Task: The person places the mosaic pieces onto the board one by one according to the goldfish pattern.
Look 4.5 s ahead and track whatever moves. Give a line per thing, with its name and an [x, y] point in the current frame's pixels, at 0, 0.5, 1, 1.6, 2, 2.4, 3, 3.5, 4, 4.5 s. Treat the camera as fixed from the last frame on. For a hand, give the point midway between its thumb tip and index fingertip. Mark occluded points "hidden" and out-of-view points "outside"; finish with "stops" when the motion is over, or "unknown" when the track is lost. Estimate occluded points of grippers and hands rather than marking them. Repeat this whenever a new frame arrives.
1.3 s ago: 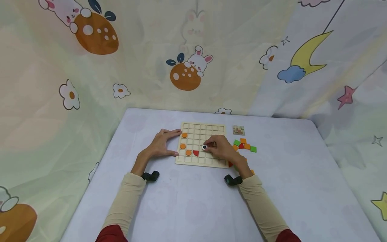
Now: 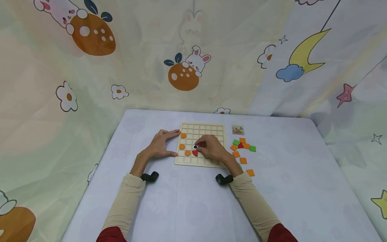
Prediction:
orange square tile: [247, 146] [247, 146] [247, 146] [247, 146] [247, 146] [247, 146] [247, 146] [246, 144] [231, 142] [221, 144]
right hand: [197, 148] [197, 148] [199, 146] [225, 139] [242, 140] [249, 146] [250, 148] [248, 145] [233, 144] [222, 145]

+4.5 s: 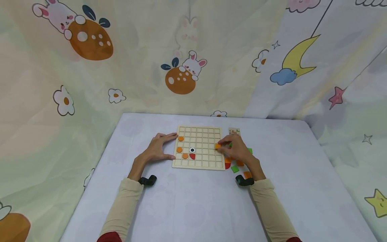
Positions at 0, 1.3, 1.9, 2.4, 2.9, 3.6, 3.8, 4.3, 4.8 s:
orange square tile: [218, 146] [196, 144] stops
right hand: [219, 147] [198, 146] [196, 146] [196, 146] [194, 146] [215, 139] [224, 138] [239, 145] [241, 149]

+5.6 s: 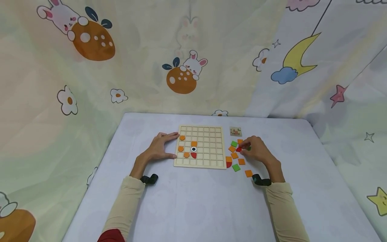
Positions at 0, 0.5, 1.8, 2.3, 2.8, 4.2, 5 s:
red quarter-circle tile: [239, 149] [225, 142] [194, 138] stops
right hand: [242, 150] [227, 144] [196, 138] [196, 137] [195, 138] [230, 145] [236, 157]

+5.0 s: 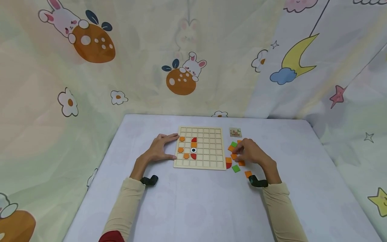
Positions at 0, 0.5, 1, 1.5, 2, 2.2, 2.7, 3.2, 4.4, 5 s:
orange square tile: [234, 157] [234, 156] [233, 155] [234, 155] [230, 154] [224, 154] [212, 153] [204, 155] [199, 157] [199, 157]
right hand: [236, 158] [235, 158] [235, 157] [236, 157] [231, 156] [225, 156] [212, 156] [204, 157] [201, 158] [225, 147]

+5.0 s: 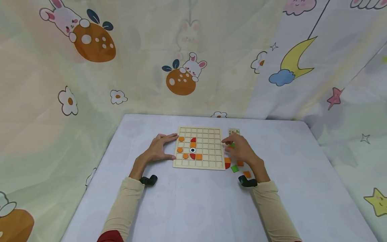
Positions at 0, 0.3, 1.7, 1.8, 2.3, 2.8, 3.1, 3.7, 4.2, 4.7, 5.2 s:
orange square tile: [231, 149] [231, 149] [202, 149] stops
orange square tile: [239, 143] [239, 143] [239, 143] [239, 143] [239, 143] [239, 143] [239, 143] [239, 143] [239, 143] [239, 143] [222, 142]
right hand: [224, 147] [233, 148] [203, 152] [202, 153] [202, 153] [200, 154] [200, 154] [208, 149] [240, 142] [240, 143] [223, 143]

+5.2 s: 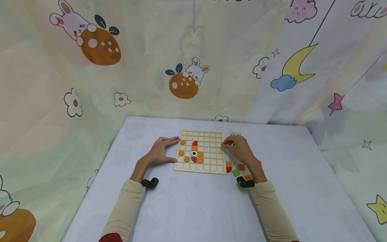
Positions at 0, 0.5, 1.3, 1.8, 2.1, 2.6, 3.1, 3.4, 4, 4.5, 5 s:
orange square tile: [223, 145] [204, 148] [200, 148] stops
orange square tile: [241, 167] [241, 167] [241, 167] [241, 167] [241, 167] [241, 166] [225, 160] [213, 159] [206, 160] stops
right hand: [224, 147] [205, 150] [202, 150] [218, 151] [238, 161] [243, 168] [226, 161] [214, 161] [209, 164] [210, 161] [233, 163]

